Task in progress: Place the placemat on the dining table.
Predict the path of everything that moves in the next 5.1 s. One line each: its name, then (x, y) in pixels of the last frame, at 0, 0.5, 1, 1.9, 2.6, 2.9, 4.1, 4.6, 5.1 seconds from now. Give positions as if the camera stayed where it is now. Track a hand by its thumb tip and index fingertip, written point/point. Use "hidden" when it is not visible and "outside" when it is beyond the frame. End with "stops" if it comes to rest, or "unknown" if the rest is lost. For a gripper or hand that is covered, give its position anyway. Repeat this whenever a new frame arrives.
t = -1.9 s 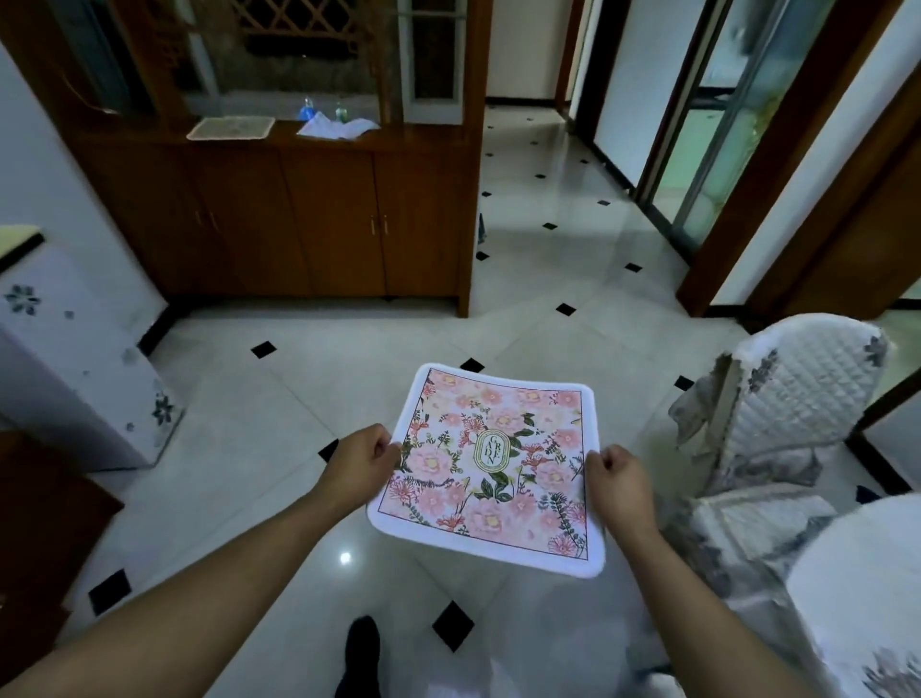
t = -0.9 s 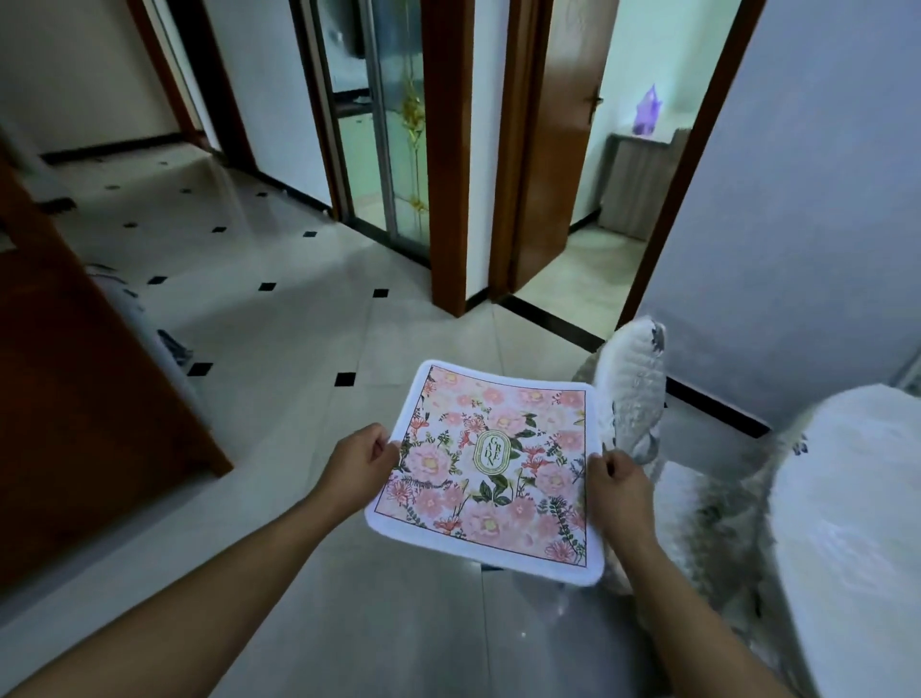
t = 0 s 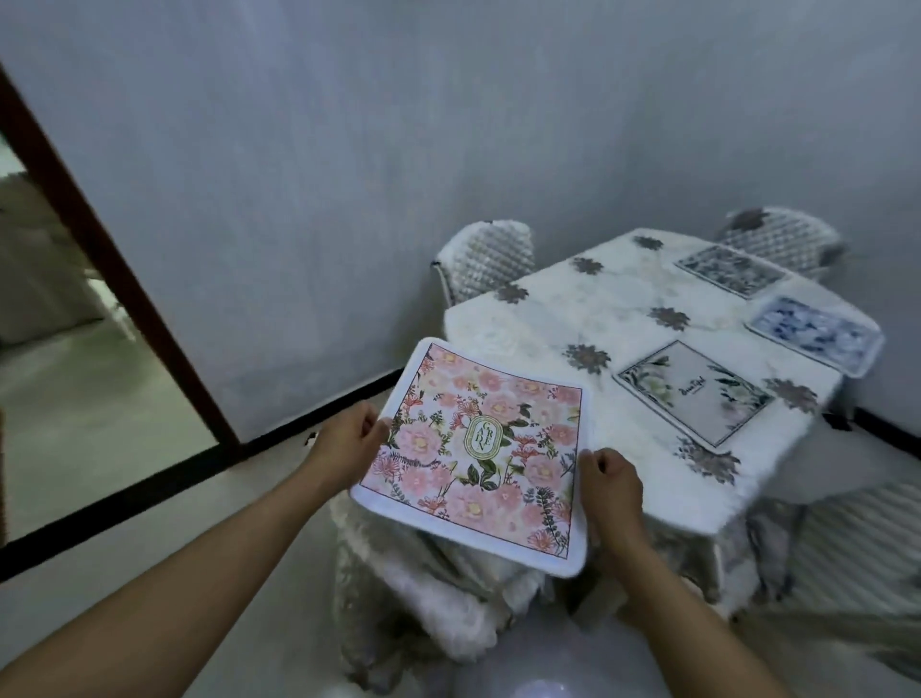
pink floral placemat: (481, 446) (505, 406) (528, 383) (549, 413) (546, 410) (560, 404) stops
left hand: (389, 418)/(379, 434) (433, 354)/(428, 362) (461, 314)/(454, 317) (495, 350)/(487, 351) (520, 374)/(535, 365) (513, 373)/(524, 356) (532, 354)/(539, 335) (476, 363)/(476, 357) (462, 342)/(474, 337)
right hand: (587, 452)/(583, 479) (576, 408)/(569, 427) (563, 379)/(553, 393) (590, 407)/(584, 419) (525, 371)/(542, 365) (538, 389)/(561, 383) (578, 386)/(602, 383) (509, 422)/(527, 430) (482, 412)/(497, 425)

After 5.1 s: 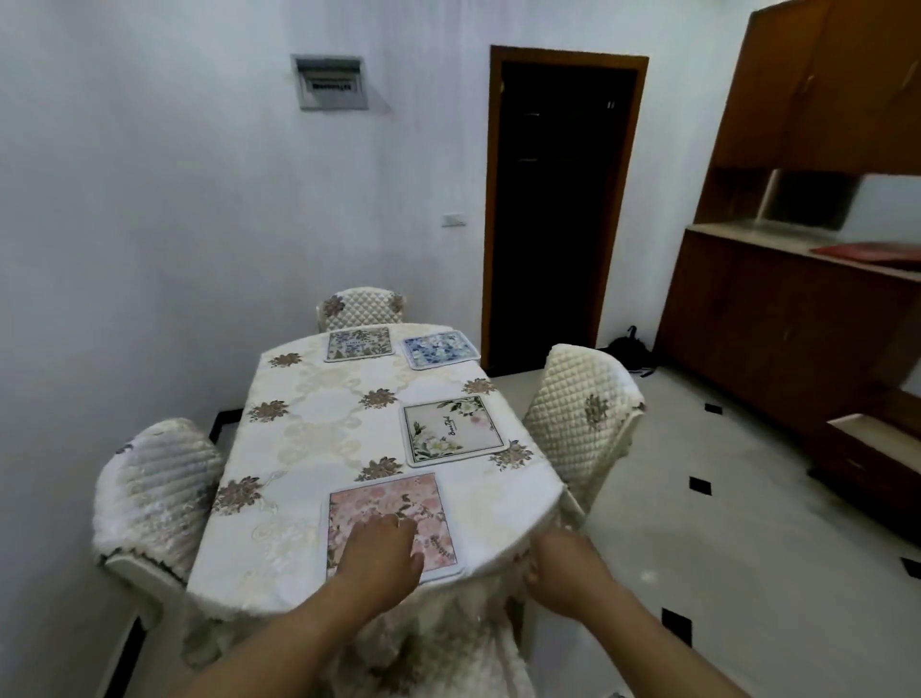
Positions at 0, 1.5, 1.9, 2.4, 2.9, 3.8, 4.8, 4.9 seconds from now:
left hand: (420, 547)/(408, 533) (754, 394)/(736, 391) (729, 344)/(716, 344) (642, 308)/(631, 308) (579, 288)/(570, 289) (475, 302)/(468, 306) (455, 356)/(459, 355) (454, 355)/(456, 356)
right hand: (529, 564)/(539, 559) (814, 398)/(827, 396) (773, 337)/(781, 336) (678, 294)/(681, 293) (604, 276)/(605, 277) (479, 285)/(476, 286) (432, 329)/(435, 327) (431, 329)/(434, 322)

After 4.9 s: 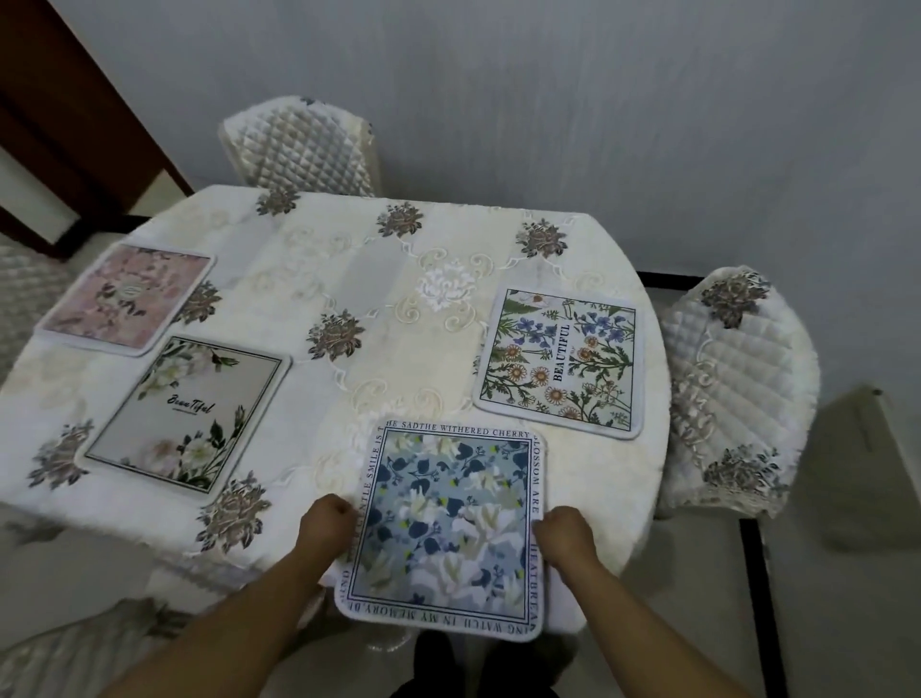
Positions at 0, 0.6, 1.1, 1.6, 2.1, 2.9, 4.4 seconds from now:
blue floral placemat: (448, 521) (538, 447) (837, 438) (870, 321) (755, 215) (629, 179) (414, 119)
left hand: (353, 513)/(352, 521) (436, 413)/(430, 427) (730, 375)/(711, 393) (770, 289)/(772, 310) (679, 213)/(683, 225) (602, 205)/(618, 211) (434, 139)/(448, 144)
right hand: (539, 530)/(546, 541) (658, 457)/(663, 487) outside outside (852, 158)/(873, 163) (652, 117)/(664, 123) (379, 75)/(389, 66)

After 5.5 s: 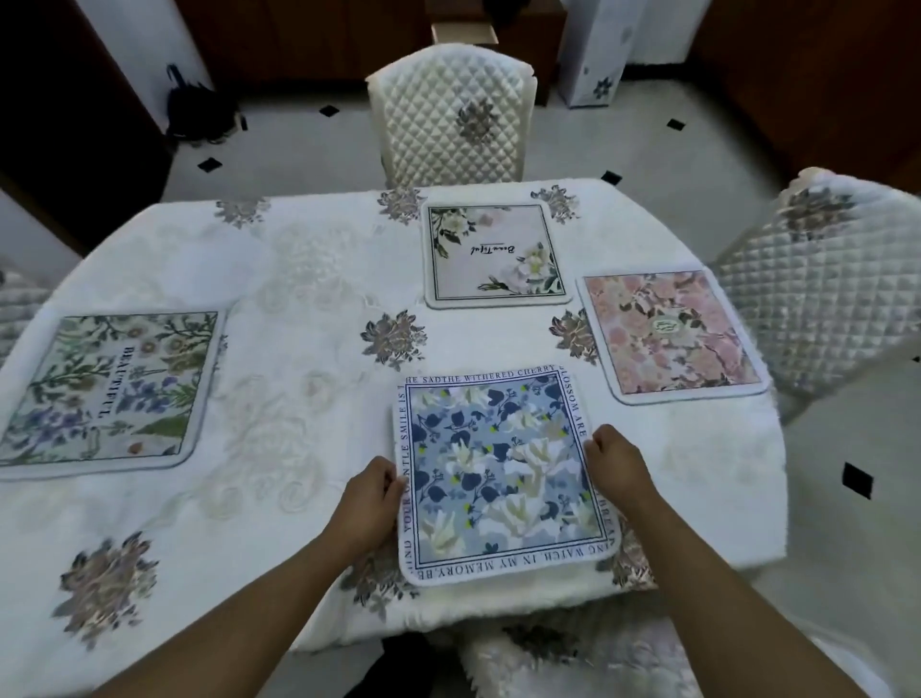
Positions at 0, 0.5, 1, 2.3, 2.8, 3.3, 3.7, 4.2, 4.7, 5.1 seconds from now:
left hand: (403, 473)/(392, 487) (417, 495)/(404, 501) (498, 545)/(482, 507) (450, 413)/(426, 383) (457, 498)/(422, 458) (443, 530)/(435, 514) (508, 465)/(503, 450) (638, 516)/(643, 499) (659, 475)/(646, 464) (747, 470)/(769, 459)
right hand: (590, 440)/(602, 456) (597, 465)/(605, 464) (503, 541)/(500, 496) (512, 406)/(513, 372) (562, 500)/(566, 455) (581, 524)/(586, 522) (643, 465)/(651, 458) (790, 473)/(783, 458) (845, 466)/(858, 458) outside

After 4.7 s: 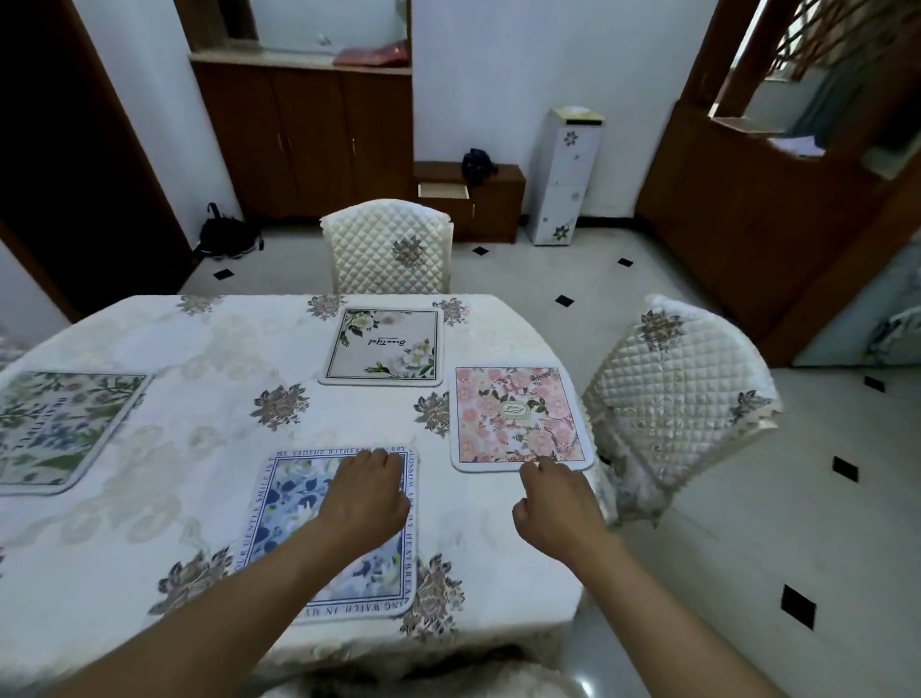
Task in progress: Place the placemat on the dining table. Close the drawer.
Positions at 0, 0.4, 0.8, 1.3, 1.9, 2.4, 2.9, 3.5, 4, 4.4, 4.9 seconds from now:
left hand: (391, 500)/(383, 491) (464, 501)/(465, 486) (657, 450)/(650, 446) (736, 340)/(726, 338) (780, 284)/(771, 286) (779, 242)/(774, 243) (704, 194)/(697, 196) (619, 161)/(613, 164) (544, 142)/(539, 144) (506, 117)/(502, 118) (473, 107)/(469, 108)
right hand: (527, 498)/(534, 490) (622, 491)/(623, 481) (780, 441)/(770, 431) (846, 352)/(850, 349) (870, 289)/(873, 289) (848, 237)/(851, 237) (772, 185)/(777, 185) (656, 161)/(659, 160) (578, 137)/(579, 137) (540, 121)/(541, 120) (496, 119)/(495, 122)

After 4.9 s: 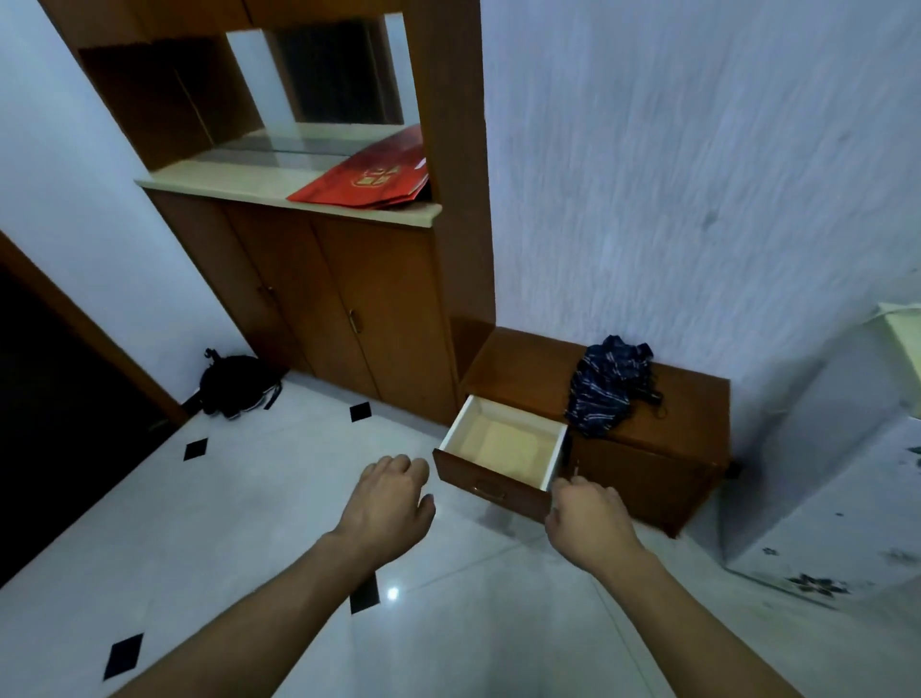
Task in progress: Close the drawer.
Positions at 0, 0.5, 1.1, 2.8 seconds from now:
wooden drawer: (499, 453) (499, 453) (505, 443) (522, 450)
left hand: (432, 485)/(425, 474) (437, 391)/(435, 387) (457, 407)/(460, 405) (497, 404)/(497, 408)
right hand: (551, 507)/(555, 500) (512, 415)/(519, 412) (496, 435)/(503, 430) (537, 420)/(533, 423)

